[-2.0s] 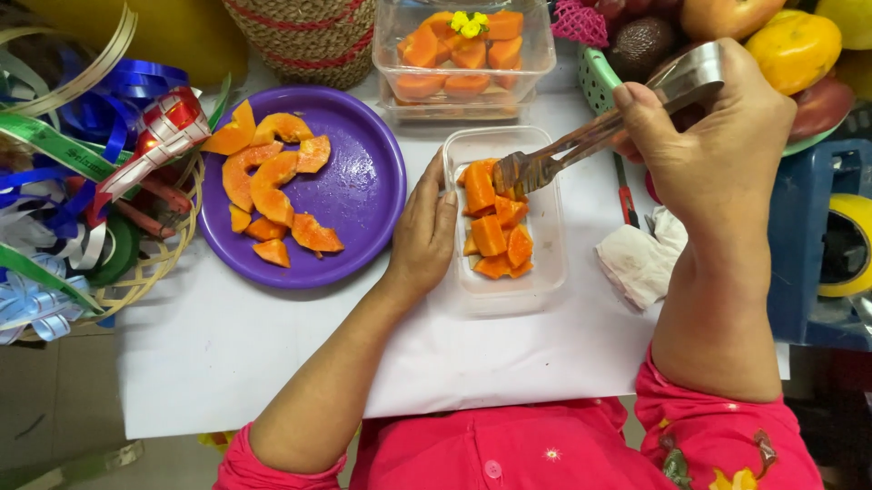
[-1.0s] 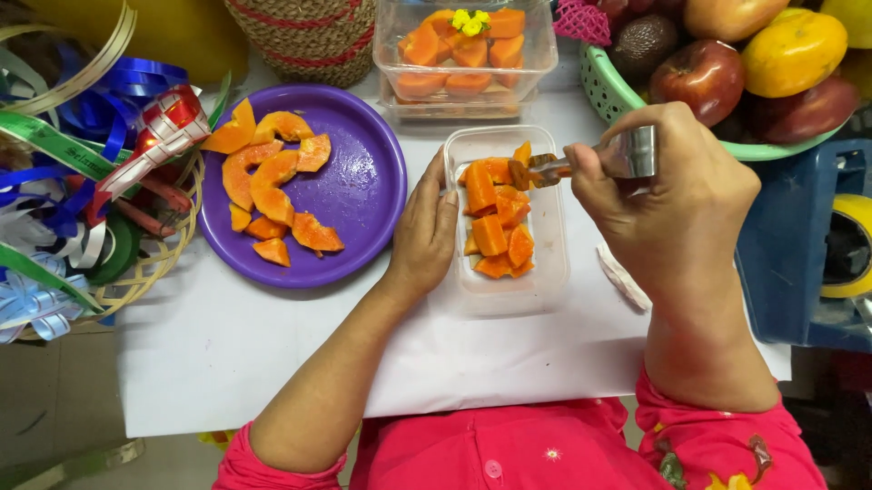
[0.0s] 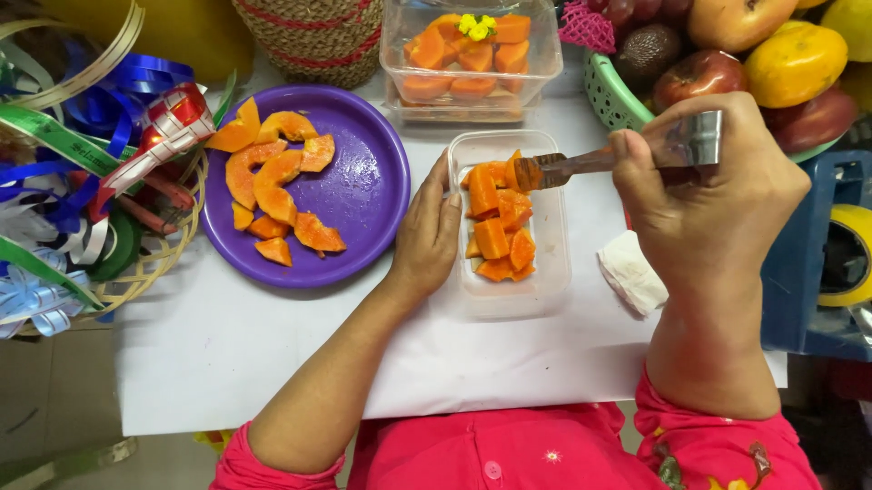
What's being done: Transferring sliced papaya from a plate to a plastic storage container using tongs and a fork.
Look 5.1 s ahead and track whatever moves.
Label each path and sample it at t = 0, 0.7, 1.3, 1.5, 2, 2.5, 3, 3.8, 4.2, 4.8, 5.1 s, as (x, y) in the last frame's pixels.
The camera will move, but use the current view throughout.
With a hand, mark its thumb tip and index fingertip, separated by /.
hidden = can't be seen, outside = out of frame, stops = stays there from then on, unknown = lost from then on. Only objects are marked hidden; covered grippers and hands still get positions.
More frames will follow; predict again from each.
metal tongs: (610, 157) (605, 169) (601, 167) (597, 171) (592, 187) (647, 151) (617, 152) (639, 129) (621, 127) (642, 112) (621, 138)
right hand: (624, 123)/(663, 131) (600, 144)/(642, 154) (601, 140)/(638, 151) (590, 148)/(628, 158) (573, 180)/(612, 168) (651, 143)/(682, 121) (617, 149)/(641, 130) (669, 110)/(704, 73) (651, 101)/(672, 78) (684, 74)/(717, 57) (644, 109)/(668, 101)

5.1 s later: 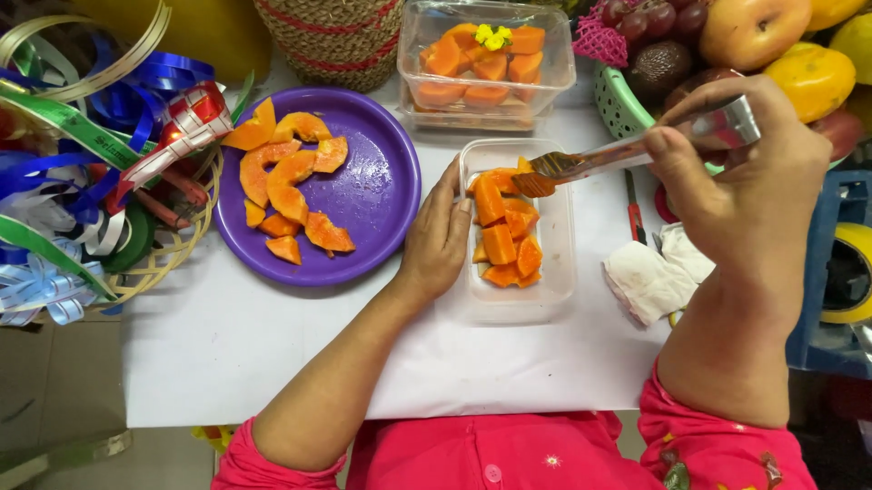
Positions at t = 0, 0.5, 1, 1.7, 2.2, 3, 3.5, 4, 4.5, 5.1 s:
metal tongs: (632, 150) (581, 163) (579, 160) (579, 167) (646, 161) (537, 195) (593, 191) (627, 216) (591, 225) (573, 217)
thin yellow-orange papaya piece: (526, 173) (525, 182) (519, 188) stops
right hand: (656, 122)/(680, 115) (580, 137)/(621, 142) (582, 130)/(627, 134) (587, 136)/(629, 140) (678, 121)/(716, 122) (534, 184)/(566, 172) (593, 173)/(635, 172) (628, 190)/(672, 183) (569, 219)/(617, 208) (547, 201)/(597, 196)

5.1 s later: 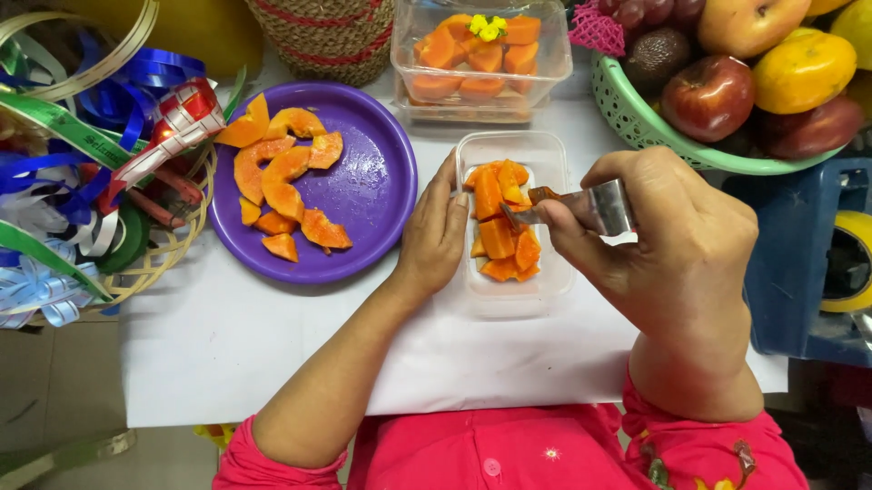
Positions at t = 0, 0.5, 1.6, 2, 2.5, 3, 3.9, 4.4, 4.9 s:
metal tongs: (570, 208) (570, 197) (660, 252) (662, 256) (661, 262) (650, 286) (646, 281) (652, 271) (662, 281)
right hand: (543, 192)/(594, 187) (552, 175)/(611, 180) (701, 221)/(737, 238) (710, 227)/(741, 243) (713, 237)/(743, 257) (671, 275)/(712, 283) (664, 268)/(705, 277) (692, 251)/(726, 266) (702, 263)/(735, 276)

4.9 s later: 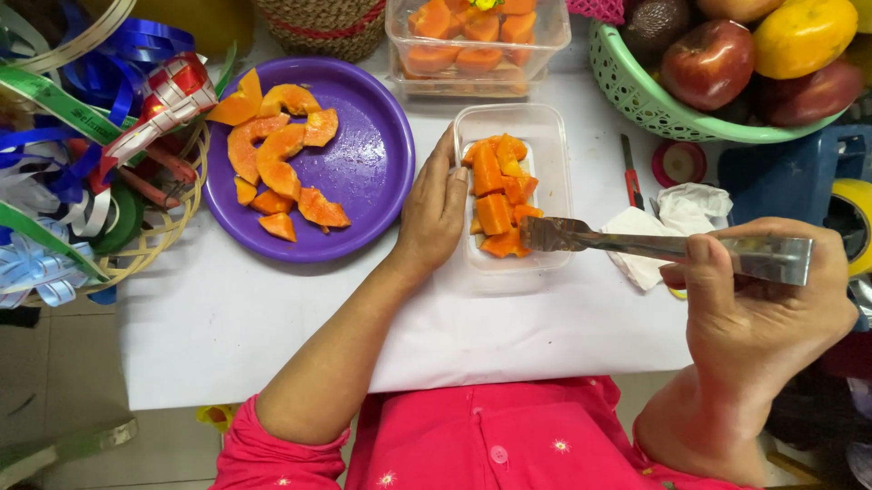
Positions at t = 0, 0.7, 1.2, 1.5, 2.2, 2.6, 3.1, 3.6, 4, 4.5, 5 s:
metal tongs: (661, 246) (677, 244) (674, 237) (667, 225) (638, 196) (633, 210) (616, 201) (681, 147) (460, 210) (296, 237) (350, 196)
left hand: (459, 173)/(451, 126) (458, 173)/(450, 126) (458, 172)/(450, 126) (459, 173)/(451, 126) (459, 172)/(449, 127) (459, 172)/(451, 127) (459, 173)/(451, 127) (457, 170)/(450, 127) (457, 169)/(451, 123) (459, 174)/(445, 126) (439, 182)/(460, 171)
right hand: (701, 225)/(734, 239) (723, 216)/(713, 247) (723, 212)/(726, 233) (716, 203)/(750, 210) (661, 203)/(709, 189) (665, 236)/(721, 208) (660, 222)/(709, 196) (814, 184)/(764, 179) (473, 266)/(487, 206) (318, 290)/(303, 247) (348, 222)/(364, 183)

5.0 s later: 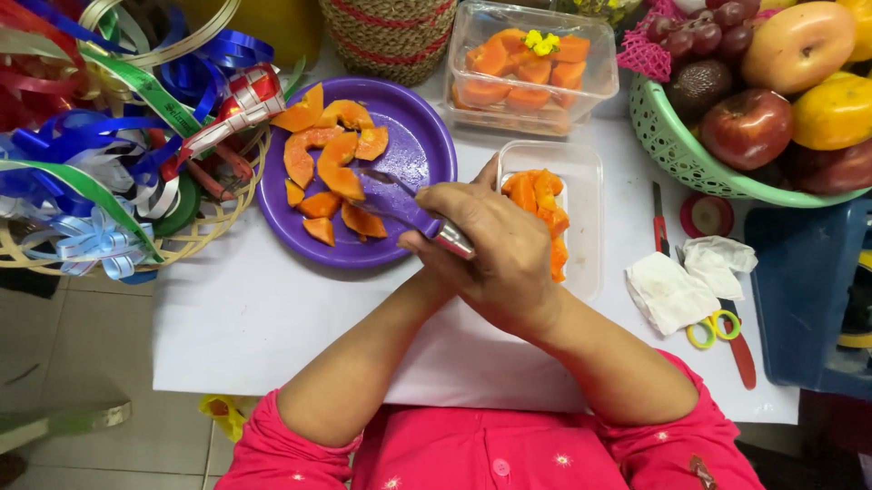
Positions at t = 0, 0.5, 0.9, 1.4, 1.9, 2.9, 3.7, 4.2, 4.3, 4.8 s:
metal tongs: (411, 212) (375, 137) (340, 91) (356, 87) (347, 55) (324, 62) (388, 71) (558, 152) (577, 169) (585, 190)
pointed papaya wedge: (302, 112) (302, 112) (302, 112) (302, 112) (302, 112) (310, 123) (336, 148) stops
left hand: (476, 207)/(498, 200) (465, 183)/(469, 181) (489, 208)/(486, 223) (492, 203)/(502, 193) (499, 199)/(509, 189) (497, 197)/(496, 156) (495, 201)/(502, 165) (493, 205)/(506, 176) (493, 203)/(501, 162) (498, 204)/(498, 163)
right hand: (406, 236)/(427, 202) (390, 159)/(378, 115) (349, 103)/(344, 70) (367, 98)/(356, 66) (360, 44)/(364, 13) (318, 39)/(322, 15) (388, 45)/(404, 45) (612, 176)/(631, 112) (635, 194)/(660, 141) (671, 218)/(689, 173)

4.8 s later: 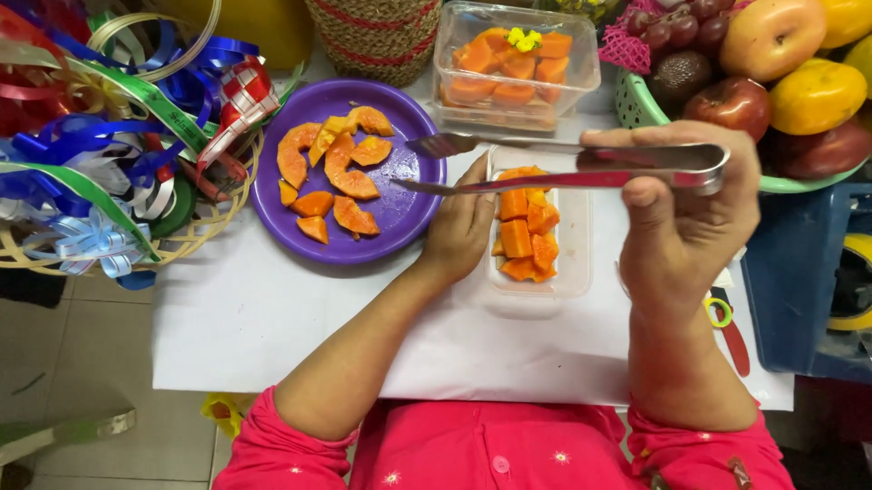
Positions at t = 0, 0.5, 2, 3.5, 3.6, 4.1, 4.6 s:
metal tongs: (561, 162) (467, 236) (370, 235) (329, 194) (341, 187) (386, 163) (651, 193)
small yellow-orange papaya piece: (287, 193) (287, 193) (287, 193) (277, 184) (282, 185) (277, 176) (512, 157)
left hand: (489, 192)/(488, 153) (488, 201)/(490, 151) (484, 194)/(483, 145) (488, 199)/(486, 154) (489, 200)/(489, 164) (495, 214)/(486, 229) (488, 196)/(487, 155)
right hand: (640, 182)/(660, 142) (476, 274)/(494, 226) (374, 264)/(370, 226) (349, 211)/(351, 183) (361, 190)/(371, 175) (436, 154)/(433, 142) (712, 207)/(706, 195)

